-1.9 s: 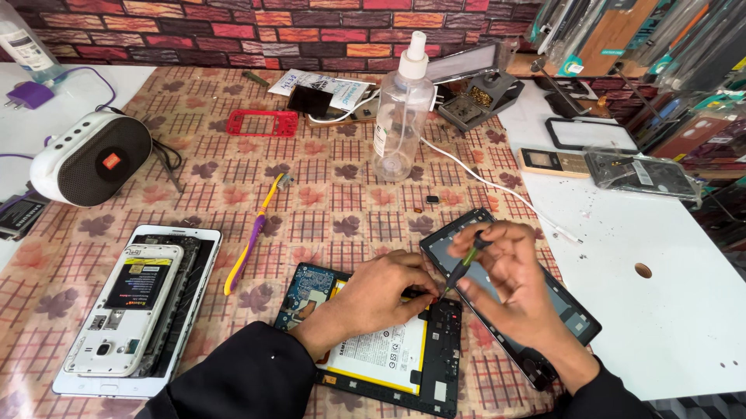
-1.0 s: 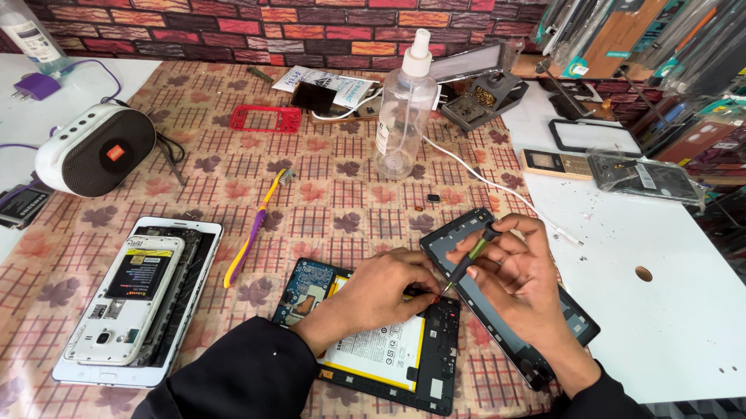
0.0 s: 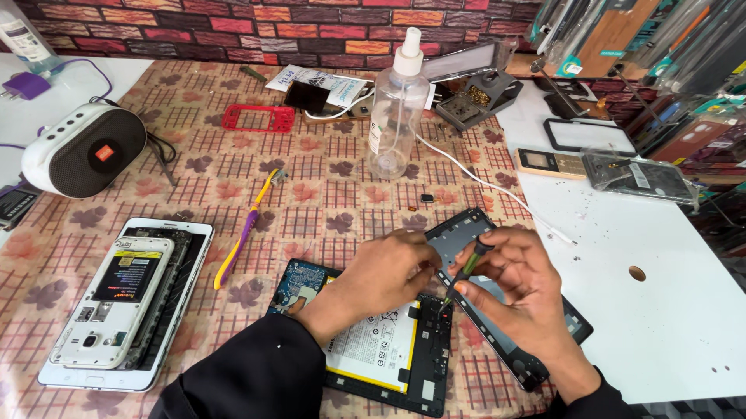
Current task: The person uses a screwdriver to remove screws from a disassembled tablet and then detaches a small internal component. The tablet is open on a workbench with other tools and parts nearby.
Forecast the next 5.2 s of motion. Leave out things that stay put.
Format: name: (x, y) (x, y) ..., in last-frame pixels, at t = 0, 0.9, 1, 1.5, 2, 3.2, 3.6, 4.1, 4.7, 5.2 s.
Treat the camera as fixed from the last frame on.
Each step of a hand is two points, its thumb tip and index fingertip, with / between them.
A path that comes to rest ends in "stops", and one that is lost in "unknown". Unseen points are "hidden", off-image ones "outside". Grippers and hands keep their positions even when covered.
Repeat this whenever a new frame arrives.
black and green precision screwdriver: (464, 272) (412, 265) (408, 265) (404, 278) (409, 282) (417, 297) (416, 288) (423, 279) (449, 279) (429, 300)
left hand: (426, 277)/(431, 269) (381, 293)/(382, 284) (379, 293)/(381, 284) (380, 295)/(388, 287) (387, 303)/(390, 295) (391, 314)/(397, 309) (388, 318)/(395, 311) (395, 318)/(394, 309) (405, 280)/(419, 268) (406, 315)/(411, 297)
right hand: (464, 287)/(484, 238) (411, 279)/(425, 238) (409, 280)/(422, 238) (406, 286)/(419, 252) (414, 296)/(425, 257) (422, 310)/(431, 268) (423, 302)/(435, 259) (428, 292)/(446, 251) (452, 290)/(476, 248) (434, 310)/(445, 267)

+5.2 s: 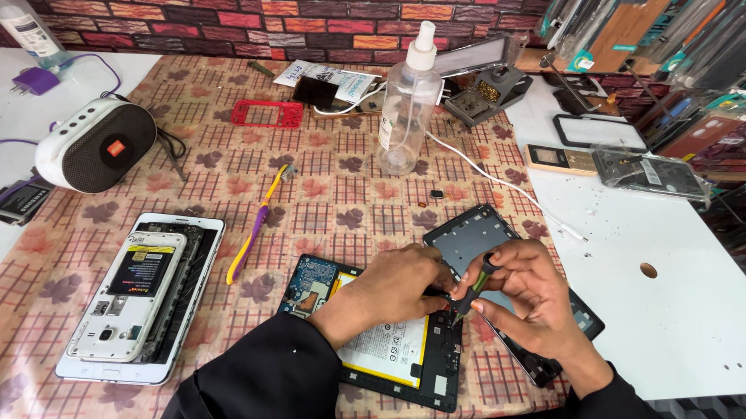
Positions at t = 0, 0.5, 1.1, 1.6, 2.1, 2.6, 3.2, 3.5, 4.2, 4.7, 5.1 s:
black and green precision screwdriver: (472, 293) (458, 291) (455, 302) (449, 296) (453, 298) (455, 297) (459, 288) (470, 275) (457, 291) (453, 292) (437, 302)
left hand: (442, 309)/(446, 290) (431, 300)/(434, 285) (429, 323)/(435, 315) (421, 320)/(429, 315) (419, 317)/(431, 317) (419, 317)/(428, 317) (430, 323)/(429, 312) (430, 320)/(425, 310) (416, 354)/(434, 304) (417, 343)/(432, 301) (408, 330)/(416, 321)
right hand: (476, 303)/(491, 258) (459, 303)/(476, 267) (461, 322)/(474, 278) (454, 318)/(468, 274) (456, 315)/(473, 274) (458, 311)/(476, 275) (465, 299)/(479, 261) (470, 288)/(495, 251) (461, 302)/(478, 264) (456, 305)/(471, 266) (443, 315)/(458, 279)

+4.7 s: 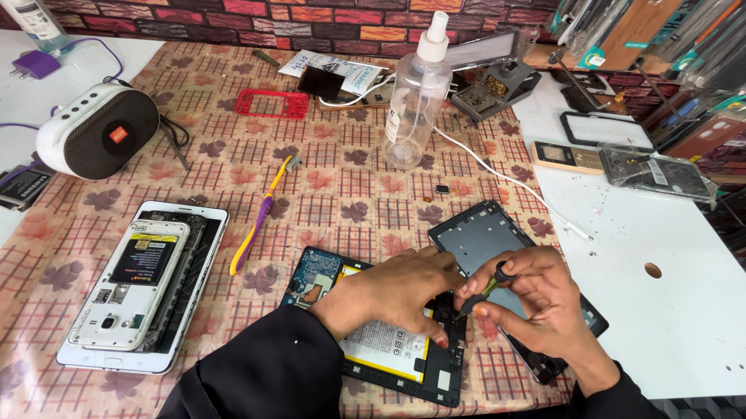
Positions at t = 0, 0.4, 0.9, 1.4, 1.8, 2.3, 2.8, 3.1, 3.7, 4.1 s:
black and green precision screwdriver: (483, 294) (465, 305) (481, 292) (533, 257) (560, 258) (501, 313) (469, 301) (454, 303) stops
left hand: (439, 347)/(455, 303) (429, 333)/(437, 324) (442, 327)/(442, 316) (451, 324)/(450, 310) (473, 283)/(474, 270) (456, 330)/(461, 298) (435, 318)/(444, 285) (429, 316)/(438, 284) (427, 322)/(438, 285) (428, 329)/(442, 286)
right hand: (484, 308)/(505, 267) (471, 319)/(490, 281) (493, 296)/(515, 267) (542, 264)/(587, 242) (572, 261)/(629, 243) (510, 323)/(528, 285) (478, 309)/(494, 275) (462, 314)/(479, 277) (464, 317)/(475, 286) (460, 322)/(476, 282)

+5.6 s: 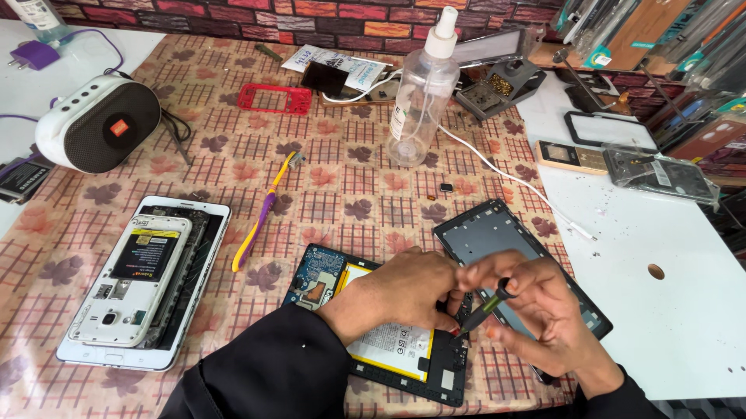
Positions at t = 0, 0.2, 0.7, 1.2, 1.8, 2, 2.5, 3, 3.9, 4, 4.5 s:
black and green precision screwdriver: (484, 311) (481, 313) (507, 300) (575, 253) (472, 303) (473, 299) (485, 299) (479, 299) (480, 316) (484, 312) (503, 316)
left hand: (449, 333)/(445, 313) (445, 334)/(452, 324) (462, 343)/(467, 332) (484, 271)/(501, 250) (432, 302)/(441, 284) (433, 301)/(442, 285) (441, 302)/(449, 288) (437, 303)/(448, 288) (444, 327)/(455, 315) (448, 333)/(457, 325) (461, 332)/(469, 323)
right hand: (492, 323)/(507, 282) (493, 323)/(509, 286) (515, 312)/(539, 272) (584, 266)/(641, 232) (474, 319)/(494, 277) (476, 314)/(497, 273) (485, 310)/(507, 270) (474, 317)/(500, 272) (490, 327)/(504, 291) (489, 338)/(509, 293) (501, 339)/(523, 298)

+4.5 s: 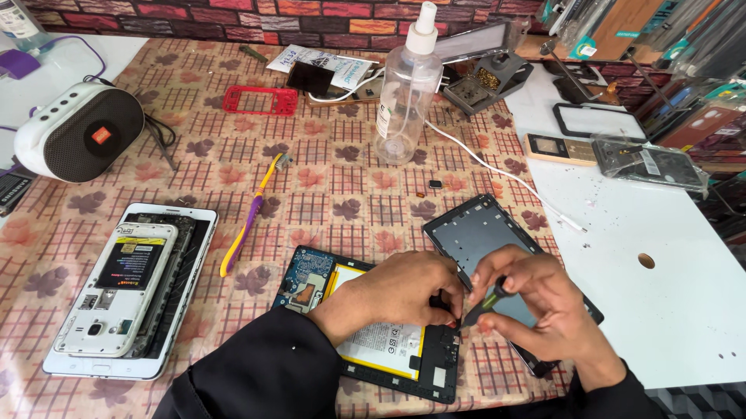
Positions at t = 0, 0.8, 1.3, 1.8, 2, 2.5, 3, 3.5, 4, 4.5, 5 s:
black and green precision screwdriver: (484, 305) (478, 296) (493, 302) (501, 298) (517, 294) (523, 294) (526, 279) (530, 283) (521, 280) (501, 277) (505, 282)
left hand: (447, 323)/(454, 314) (447, 321)/(454, 313) (455, 321)/(463, 315) (462, 321)/(469, 319) (466, 325)/(475, 322) (471, 331)/(476, 323) (468, 316)/(467, 295) (458, 318)/(457, 316) (464, 311)/(469, 300) (464, 308)/(464, 295) (462, 304)/(461, 298)
right hand: (484, 328)/(502, 287) (483, 329)/(500, 278) (495, 324)/(519, 279) (512, 311)/(535, 273) (522, 308)/(550, 266) (529, 305)/(560, 265) (537, 289)/(579, 246) (538, 295)/(581, 251) (529, 291)/(571, 250) (507, 289)/(533, 254) (508, 292)/(538, 259)

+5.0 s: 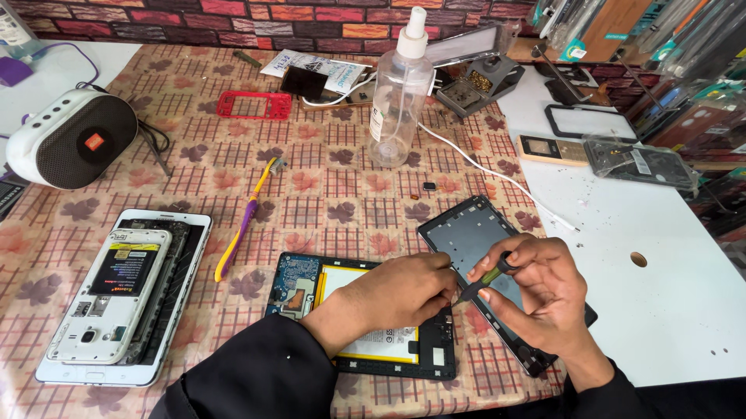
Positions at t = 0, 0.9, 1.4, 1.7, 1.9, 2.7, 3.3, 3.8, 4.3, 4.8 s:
black and green precision screwdriver: (481, 283) (464, 286) (467, 278) (486, 282) (505, 271) (465, 291) (468, 283) (461, 288) (460, 287) (465, 279)
left hand: (445, 304)/(443, 299) (433, 306)/(436, 301) (435, 313)/(440, 306) (449, 316)/(447, 306) (458, 310)/(454, 297) (424, 265)/(431, 218) (425, 261)/(440, 219) (422, 264)/(440, 222) (422, 266)/(441, 231) (433, 276)/(449, 246)
right hand: (486, 292)/(511, 260) (468, 310)/(488, 264) (475, 292)/(494, 255) (494, 290)/(519, 258) (512, 274)/(547, 243) (469, 300)/(485, 260) (470, 292)/(486, 255) (463, 303)/(480, 266) (470, 293)/(484, 261) (469, 295)/(487, 252)

